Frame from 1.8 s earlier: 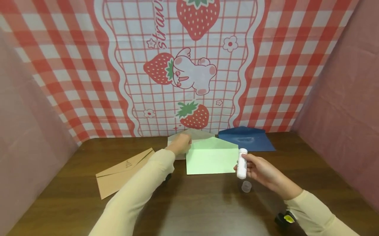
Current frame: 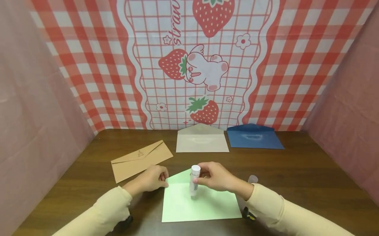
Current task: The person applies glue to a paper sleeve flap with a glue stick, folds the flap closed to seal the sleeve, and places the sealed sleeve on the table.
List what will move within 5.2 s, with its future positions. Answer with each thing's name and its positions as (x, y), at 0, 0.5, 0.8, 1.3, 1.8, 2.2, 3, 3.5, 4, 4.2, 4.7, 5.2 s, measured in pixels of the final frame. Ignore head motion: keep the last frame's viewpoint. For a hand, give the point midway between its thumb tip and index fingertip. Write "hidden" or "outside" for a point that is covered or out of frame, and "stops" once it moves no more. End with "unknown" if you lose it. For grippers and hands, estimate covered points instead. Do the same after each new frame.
white glue stick: (194, 181) (177, 180) (176, 181) (175, 180) (176, 179) (186, 179) (210, 179) (222, 177) (229, 176) (228, 177) (201, 179) (174, 181)
right hand: (197, 177) (180, 179) (179, 178) (176, 177) (178, 177) (188, 176) (213, 176) (225, 174) (231, 173) (228, 173) (202, 177) (175, 179)

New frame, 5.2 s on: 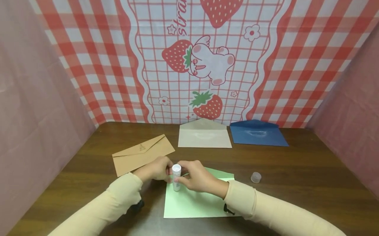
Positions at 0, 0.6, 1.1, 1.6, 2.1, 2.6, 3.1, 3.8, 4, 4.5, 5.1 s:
white glue stick: (176, 178) (182, 177) (200, 176) (219, 176) (227, 176) (211, 176) (181, 177) (192, 177) (200, 176) (218, 175) (230, 174)
right hand: (178, 176) (185, 176) (202, 175) (221, 173) (228, 173) (211, 174) (182, 175) (194, 175) (202, 174) (220, 172) (232, 171)

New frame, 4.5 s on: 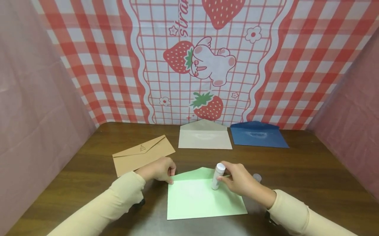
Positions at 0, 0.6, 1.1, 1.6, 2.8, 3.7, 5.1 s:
white glue stick: (218, 176) (230, 175) (237, 168) (231, 164) (219, 182) (208, 186) (223, 180)
left hand: (175, 179) (176, 180) (181, 176) (196, 174) (201, 187) (198, 190) (192, 190)
right hand: (220, 174) (232, 172) (237, 162) (229, 156) (215, 179) (204, 182) (218, 177)

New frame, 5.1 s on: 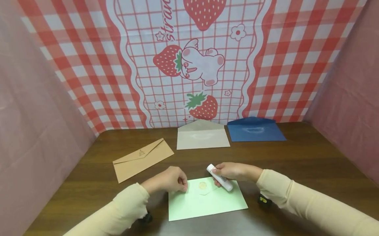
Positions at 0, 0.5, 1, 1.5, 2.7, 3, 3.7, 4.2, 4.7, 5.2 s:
light green envelope: (206, 197) (206, 197) (204, 197) (204, 195) (141, 158) stops
white glue stick: (220, 178) (210, 177) (213, 180) (226, 169) (234, 170) (237, 171) (236, 171) (239, 170) (237, 166) (233, 167)
grey-beige envelope: (203, 136) (203, 136) (203, 136) (203, 136) (203, 136) (203, 136) (202, 136) (202, 144) (208, 168) (209, 185)
left hand: (189, 189) (188, 190) (191, 187) (189, 189) (130, 157) (131, 160) (185, 149) (193, 163) (194, 193) (193, 212)
right hand: (215, 174) (206, 174) (209, 176) (221, 165) (229, 164) (232, 165) (231, 164) (234, 163) (234, 159) (231, 159)

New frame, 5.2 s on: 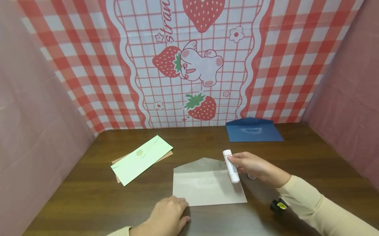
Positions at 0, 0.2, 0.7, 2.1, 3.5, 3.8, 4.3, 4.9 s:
white glue stick: (231, 167) (227, 167) (208, 171) (186, 172) (221, 171) (228, 170) (233, 169) (207, 167)
left hand: (191, 211) (184, 187) (182, 172) stops
right hand: (229, 159) (225, 160) (209, 166) (187, 170) (223, 169) (229, 168) (235, 167) (208, 165)

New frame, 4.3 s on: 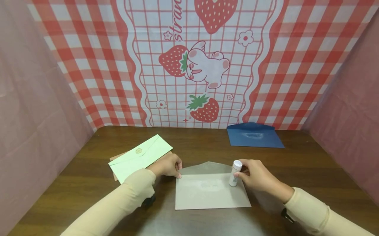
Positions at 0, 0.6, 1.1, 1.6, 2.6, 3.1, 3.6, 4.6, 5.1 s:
white glue stick: (235, 173) (209, 170) (187, 174) (194, 174) (228, 171) (236, 171) (237, 165) (184, 175) (191, 175)
right hand: (237, 171) (210, 168) (190, 172) (196, 171) (230, 169) (237, 169) (238, 163) (185, 173) (193, 174)

